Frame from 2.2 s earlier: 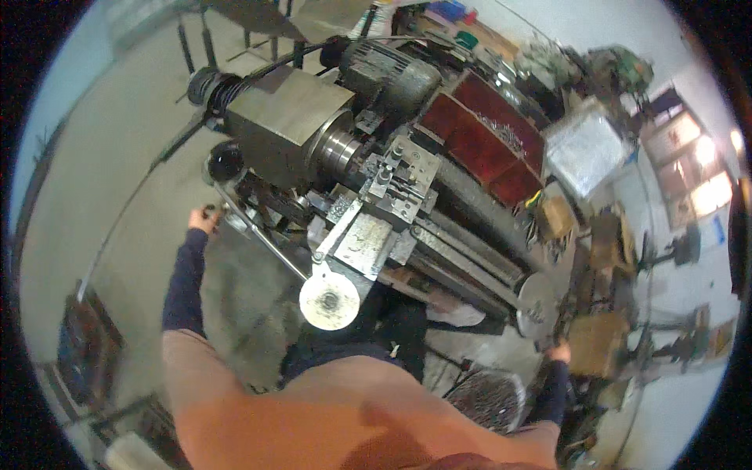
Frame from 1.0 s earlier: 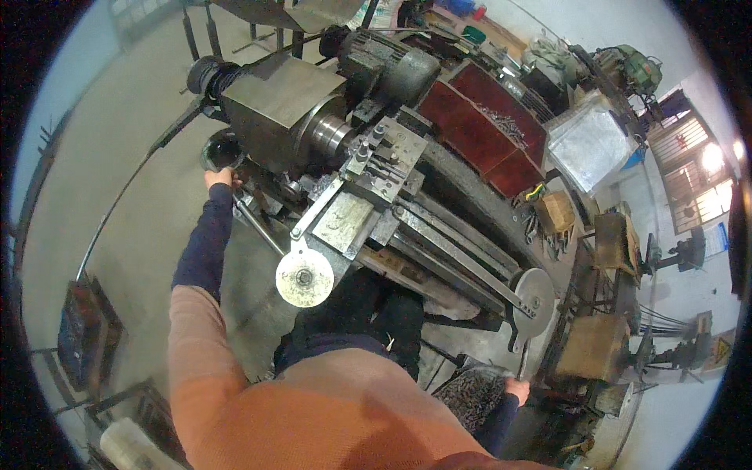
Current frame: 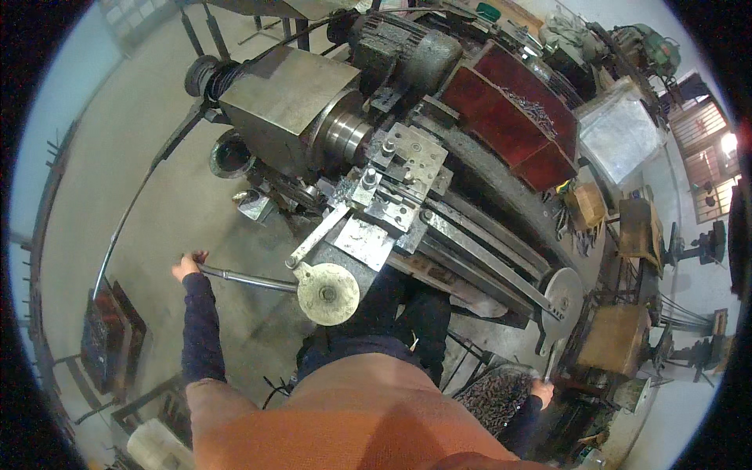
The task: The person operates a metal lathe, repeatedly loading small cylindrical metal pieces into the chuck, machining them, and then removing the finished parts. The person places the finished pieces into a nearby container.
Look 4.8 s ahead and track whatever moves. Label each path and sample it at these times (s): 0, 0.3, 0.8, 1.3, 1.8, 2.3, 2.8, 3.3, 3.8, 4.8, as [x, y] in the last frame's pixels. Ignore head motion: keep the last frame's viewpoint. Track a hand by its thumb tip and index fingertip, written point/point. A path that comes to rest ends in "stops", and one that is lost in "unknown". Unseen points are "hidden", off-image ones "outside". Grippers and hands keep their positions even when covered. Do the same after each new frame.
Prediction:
steel feed lever with pale round disc: [244, 278] [245, 272] [229, 279] stops
steel feed lever with grey round disc: [549, 368] [548, 366] [580, 349] [583, 368] stops
long steel collet lever: [143, 188] [143, 188] [143, 188] [143, 188] [143, 188] [146, 181] [168, 205] [147, 215] [147, 215] [162, 203]
small cylindrical metal piece: hidden hidden hidden hidden hidden hidden hidden [346, 172] [350, 189] [374, 141]
left hand: [188, 253]/[190, 256] [190, 245]/[192, 248] [176, 229]/[170, 222] [264, 198]/[257, 199] [210, 189]/[208, 182] [125, 208]/[129, 216] [158, 250]/[157, 261] [317, 172]/[343, 184] [339, 192]/[339, 198] [165, 241]/[155, 237]
right hand: [537, 381]/[544, 386] [537, 379]/[543, 386] [573, 344]/[582, 345] [539, 367]/[547, 364] [523, 202]/[524, 175] [371, 135]/[374, 132] [359, 140]/[368, 129] [354, 224]/[331, 199] [352, 239]/[337, 220] [369, 144]/[369, 137]

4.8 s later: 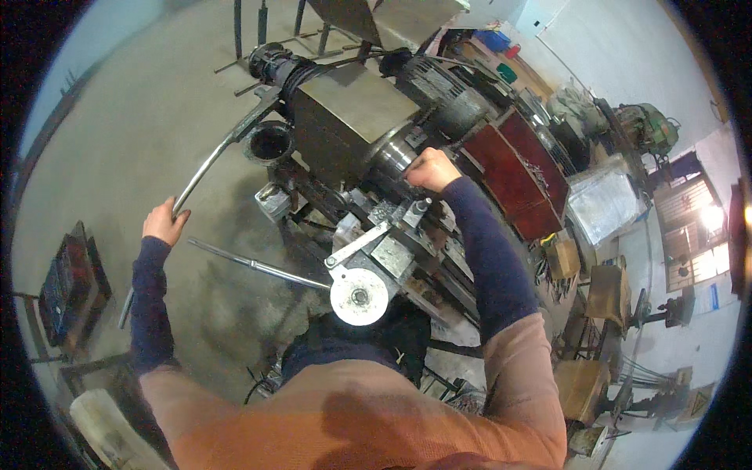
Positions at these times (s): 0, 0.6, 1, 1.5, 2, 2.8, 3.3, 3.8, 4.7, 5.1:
steel feed lever with pale round disc: [259, 266] [259, 266] [259, 266] [259, 266] [262, 268] [262, 266] [307, 226] [312, 224] [302, 217] [302, 217]
steel feed lever with grey round disc: [553, 396] [553, 396] [553, 396] [552, 375] [526, 398] [527, 393] [522, 400] [534, 398] [542, 406] [542, 406]
long steel collet lever: [202, 172] [177, 129] [176, 142] stops
steel lathe tool carriage: [428, 219] [428, 219] [428, 219] [428, 219] [440, 217] [436, 214] [443, 202] stops
left hand: [185, 212]/[172, 204] [160, 148]/[154, 142] [267, 195]/[262, 190] [212, 209]/[209, 197] [188, 230]/[187, 228] [188, 224]/[187, 224] [267, 170]/[268, 170] [276, 161]/[271, 165] [273, 203]/[262, 200] [258, 205]/[253, 198]
right hand: [412, 177]/[411, 171] [413, 177]/[418, 176] [470, 208]/[468, 188] [547, 375]/[555, 372] [516, 412]/[522, 415] [518, 406]/[520, 414] [512, 410]/[514, 418] [524, 407]/[529, 412] [495, 391]/[504, 386] [533, 311]/[540, 293]

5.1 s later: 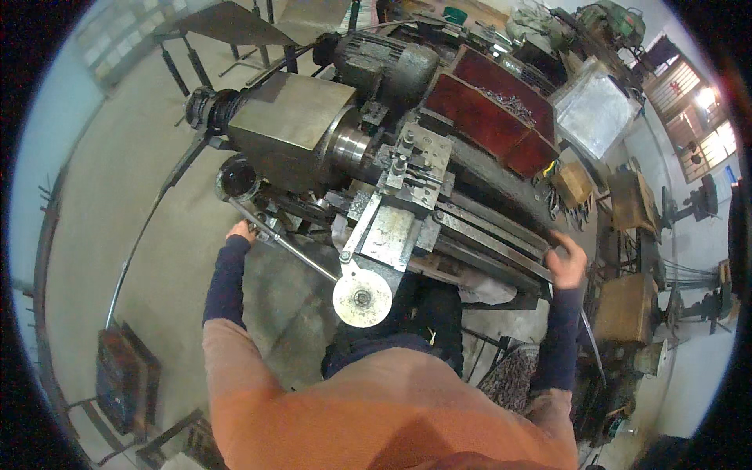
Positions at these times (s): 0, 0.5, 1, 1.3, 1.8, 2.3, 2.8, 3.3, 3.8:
long steel collet lever: [149, 215] [167, 213] [189, 224] stops
small cylindrical metal piece: hidden hidden [402, 206] [434, 248] [437, 245] [446, 237] hidden hidden hidden
left hand: [255, 232]/[248, 228] [163, 246]/[149, 244] [270, 250]/[266, 234] [452, 272]/[462, 253] [446, 262]/[456, 248] [438, 255]/[445, 244] [326, 231]/[326, 225] [302, 220]/[297, 213] [298, 217]/[293, 210]
right hand: [552, 254]/[555, 232] [375, 167]/[380, 156] [436, 255]/[417, 231] [469, 304]/[451, 270] [473, 303]/[452, 266] [473, 283]/[463, 256] [527, 187]/[527, 156] [542, 370]/[546, 363] [511, 366]/[517, 356]

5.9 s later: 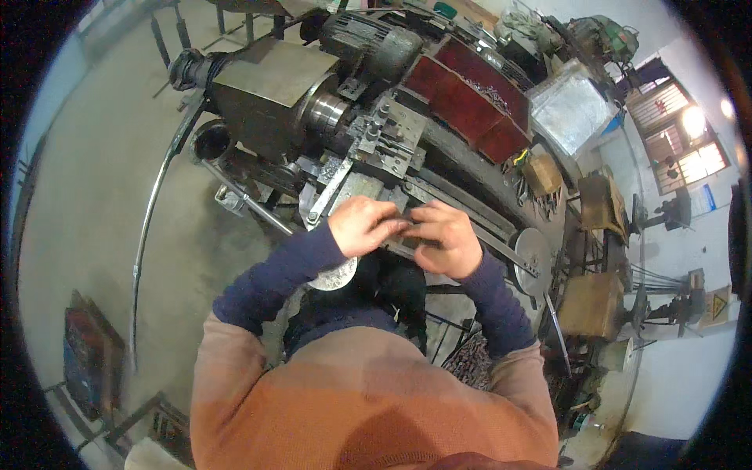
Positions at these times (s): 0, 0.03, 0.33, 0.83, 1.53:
long steel collet lever: [156, 188] [156, 188] [156, 188] [157, 192] [130, 162]
small cylindrical metal piece: [403, 220] [396, 213] [359, 130] [343, 121] [354, 123]
left hand: [397, 228]/[390, 221] [391, 223]/[385, 215] [210, 171]/[206, 145] [152, 249]/[141, 238] [105, 199]/[102, 193]
right hand: [422, 252]/[410, 233] [419, 245]/[406, 227] [370, 145]/[366, 133] [352, 135]/[348, 124] [361, 131]/[360, 126]

